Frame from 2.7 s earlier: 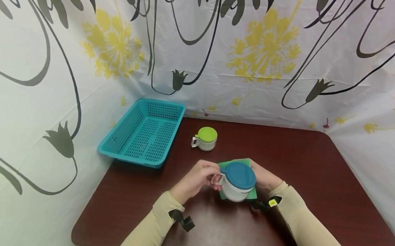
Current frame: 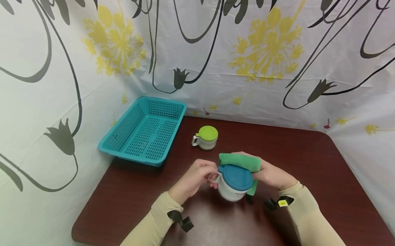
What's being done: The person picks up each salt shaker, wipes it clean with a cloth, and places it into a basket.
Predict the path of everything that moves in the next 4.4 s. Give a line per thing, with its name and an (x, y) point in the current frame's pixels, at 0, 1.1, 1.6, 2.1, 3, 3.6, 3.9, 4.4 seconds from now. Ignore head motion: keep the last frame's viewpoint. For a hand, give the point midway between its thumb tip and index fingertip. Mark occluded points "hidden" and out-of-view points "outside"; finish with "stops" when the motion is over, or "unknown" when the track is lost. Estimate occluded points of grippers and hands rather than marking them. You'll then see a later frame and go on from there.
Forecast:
white shaker with blue lid: (235, 182) (234, 177) (232, 172) (232, 171) (229, 163) (227, 159) stops
green cloth: (243, 166) (232, 187) (234, 185) (244, 172) (231, 183) (224, 193) (225, 190) (227, 184)
left hand: (218, 174) (217, 171) (215, 168) (216, 169) (212, 163) stops
right hand: (239, 166) (236, 175) (241, 178) (248, 167) (238, 176) (234, 187) (235, 181) (238, 172)

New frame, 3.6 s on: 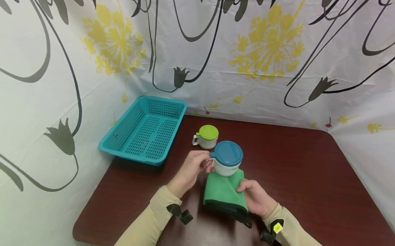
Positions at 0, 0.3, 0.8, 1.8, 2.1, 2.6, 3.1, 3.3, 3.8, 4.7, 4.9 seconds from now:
white shaker with blue lid: (227, 158) (226, 158) (226, 159) (230, 163) (228, 160) (227, 159) (226, 161) (227, 162) (231, 166) stops
green cloth: (225, 192) (225, 189) (227, 183) (235, 176) (219, 187) (215, 196) (218, 195) (221, 191) (233, 186) (244, 172) (237, 180)
left hand: (212, 162) (211, 162) (210, 163) (213, 164) (211, 163) (211, 162) (211, 165) (211, 166) (215, 171) (218, 169) (217, 166)
right hand: (234, 186) (236, 180) (239, 171) (240, 168) (231, 179) (226, 190) (228, 187) (233, 183) (244, 177) (249, 170) (245, 172)

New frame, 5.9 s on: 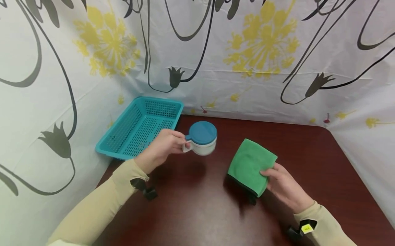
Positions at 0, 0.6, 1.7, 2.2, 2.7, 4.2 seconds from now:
white shaker with blue lid: (202, 138) (176, 113) (152, 109) (151, 115) stops
green cloth: (252, 167) (274, 166) (293, 161) (288, 161) (282, 162) (276, 161)
left hand: (191, 142) (165, 117) (145, 111) (147, 125) (140, 119) (191, 124)
right hand: (262, 165) (283, 165) (302, 155) (299, 158) (293, 158) (283, 158)

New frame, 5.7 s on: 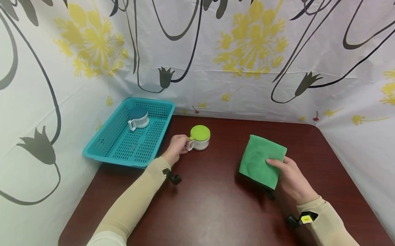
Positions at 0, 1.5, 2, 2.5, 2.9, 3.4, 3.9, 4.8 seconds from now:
white shaker with lime green lid: (199, 137) (215, 163) (216, 166) (220, 172) (220, 176) hidden hidden (217, 177)
green cloth: (262, 161) (257, 150) (242, 148) (225, 155) (218, 157) (214, 166) (213, 169) (231, 159)
left hand: (194, 142) (203, 167) (205, 171) (210, 174) (211, 177) (210, 174) (209, 177) (204, 181)
right hand: (269, 157) (264, 146) (248, 144) (230, 156) (227, 160) (218, 171) (216, 174) (242, 160)

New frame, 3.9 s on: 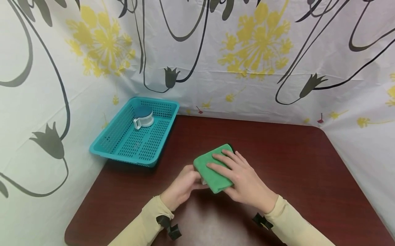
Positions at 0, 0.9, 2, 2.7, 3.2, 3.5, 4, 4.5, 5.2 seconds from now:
green cloth: (216, 168) (234, 158) (222, 178) (221, 182) (225, 177) (233, 168) (237, 162) (233, 166) (224, 181)
right hand: (219, 173) (245, 160) (234, 181) (229, 185) (237, 179) (244, 170) (250, 164) (245, 168) (234, 184)

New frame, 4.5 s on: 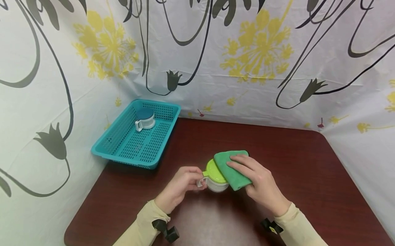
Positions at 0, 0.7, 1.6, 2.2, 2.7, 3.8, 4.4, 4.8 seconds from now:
white shaker with lime green lid: (217, 175) (216, 173) (213, 168) (213, 153) (217, 142) (213, 141) stops
green cloth: (233, 169) (225, 183) (226, 176) (232, 163) (229, 159) (224, 168) (228, 165) (237, 166)
left hand: (207, 179) (207, 179) (204, 176) (206, 161) (213, 152) stops
right hand: (246, 171) (235, 186) (235, 179) (242, 166) (236, 161) (231, 170) (236, 166) (245, 159)

